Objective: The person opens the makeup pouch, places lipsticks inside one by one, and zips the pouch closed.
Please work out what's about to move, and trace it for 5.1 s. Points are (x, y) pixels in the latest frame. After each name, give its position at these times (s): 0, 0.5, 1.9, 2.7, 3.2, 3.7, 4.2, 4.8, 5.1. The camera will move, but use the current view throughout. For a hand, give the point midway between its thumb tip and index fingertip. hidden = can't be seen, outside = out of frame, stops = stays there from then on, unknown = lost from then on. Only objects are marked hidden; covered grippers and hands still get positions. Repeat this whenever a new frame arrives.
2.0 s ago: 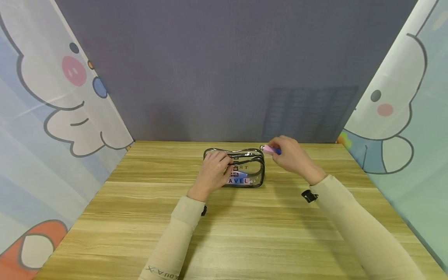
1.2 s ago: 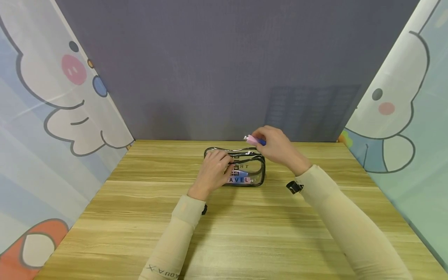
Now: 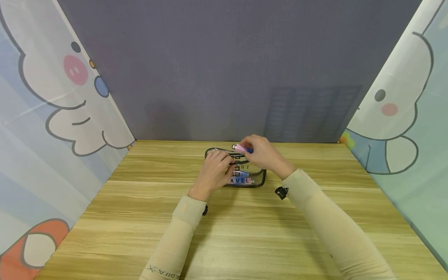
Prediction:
left hand: (233, 166) (233, 166) (233, 166) (233, 166) (234, 166) (234, 166) (234, 166) (238, 165) (242, 165)
right hand: (241, 151) (238, 154) (250, 152) (264, 156) (269, 163) (269, 171) stops

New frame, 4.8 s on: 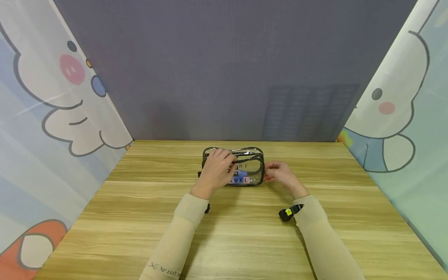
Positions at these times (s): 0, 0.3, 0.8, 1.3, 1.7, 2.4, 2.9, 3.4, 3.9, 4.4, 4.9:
left hand: (236, 164) (241, 164) (248, 163) (254, 162) stops

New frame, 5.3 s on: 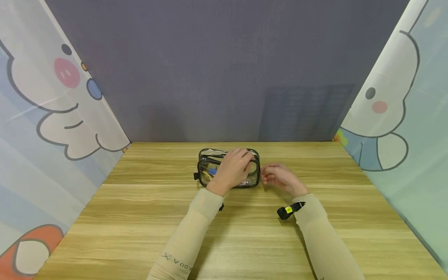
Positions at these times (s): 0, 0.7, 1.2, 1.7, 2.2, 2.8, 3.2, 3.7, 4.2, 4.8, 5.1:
left hand: (253, 163) (253, 163) (253, 163) (253, 163) (253, 163) (253, 163) (248, 163) (242, 164) stops
right hand: (262, 174) (263, 169) (263, 167) (262, 163) (262, 160) (260, 156) (260, 157) (260, 157) (259, 156) (254, 155) (255, 155)

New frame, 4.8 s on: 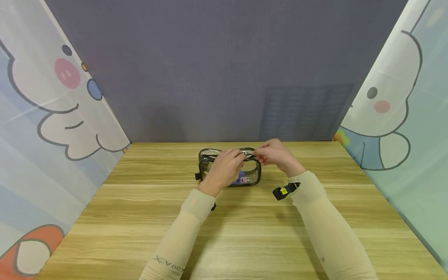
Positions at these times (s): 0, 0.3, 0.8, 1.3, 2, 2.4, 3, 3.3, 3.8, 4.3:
left hand: (245, 162) (245, 163) (244, 163) (244, 163) (238, 165) (238, 164) (239, 164) (237, 165) (228, 166) (228, 166)

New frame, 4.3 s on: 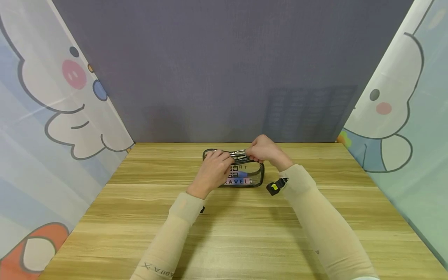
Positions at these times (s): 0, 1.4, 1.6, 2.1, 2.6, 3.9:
left hand: (231, 166) (231, 166) (230, 166) (230, 166) (232, 166) (242, 159)

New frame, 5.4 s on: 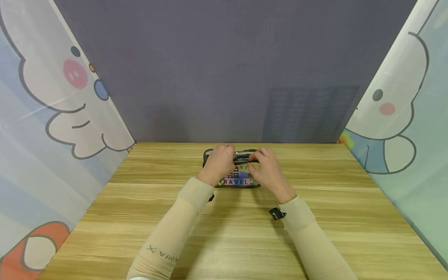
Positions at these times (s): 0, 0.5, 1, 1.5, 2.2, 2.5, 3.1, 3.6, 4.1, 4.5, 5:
left hand: (231, 160) (231, 158) (228, 158) (227, 158) (223, 158) (223, 158) (221, 158) (219, 158) (217, 158) stops

